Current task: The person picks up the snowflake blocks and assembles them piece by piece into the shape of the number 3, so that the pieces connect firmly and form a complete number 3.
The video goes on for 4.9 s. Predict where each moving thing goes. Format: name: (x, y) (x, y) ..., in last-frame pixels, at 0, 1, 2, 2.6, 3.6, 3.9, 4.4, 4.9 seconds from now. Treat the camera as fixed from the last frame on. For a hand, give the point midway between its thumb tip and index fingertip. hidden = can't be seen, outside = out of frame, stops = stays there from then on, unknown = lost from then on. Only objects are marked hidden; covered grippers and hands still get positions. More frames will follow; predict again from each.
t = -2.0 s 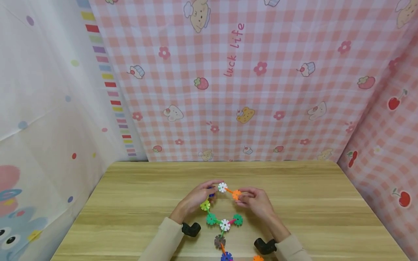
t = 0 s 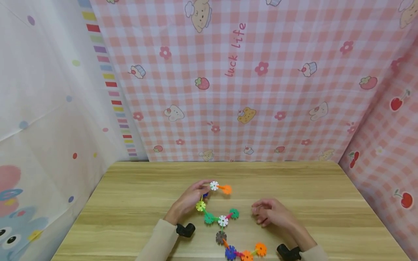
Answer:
multicolored snowflake block assembly shaped like a 3: (223, 220) (223, 213) (225, 216) (225, 213) (225, 202) (226, 200) (227, 197) (226, 200)
left hand: (211, 182) (204, 181) (197, 198) (197, 196) (197, 183) (197, 181) (199, 184) (196, 187)
right hand: (249, 205) (256, 213) (256, 209) (253, 208) (257, 196) (256, 194) (254, 198) (252, 204)

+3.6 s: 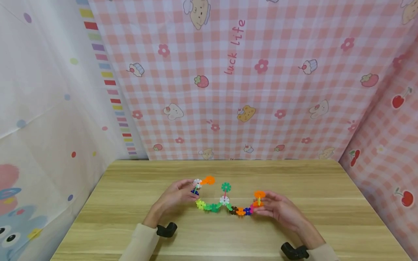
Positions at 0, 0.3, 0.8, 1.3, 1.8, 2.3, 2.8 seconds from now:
left hand: (196, 182) (197, 180) (199, 182) (196, 185) (193, 189) (195, 198) (197, 192)
right hand: (257, 195) (256, 192) (254, 197) (252, 203) (254, 204) (247, 194) (254, 205)

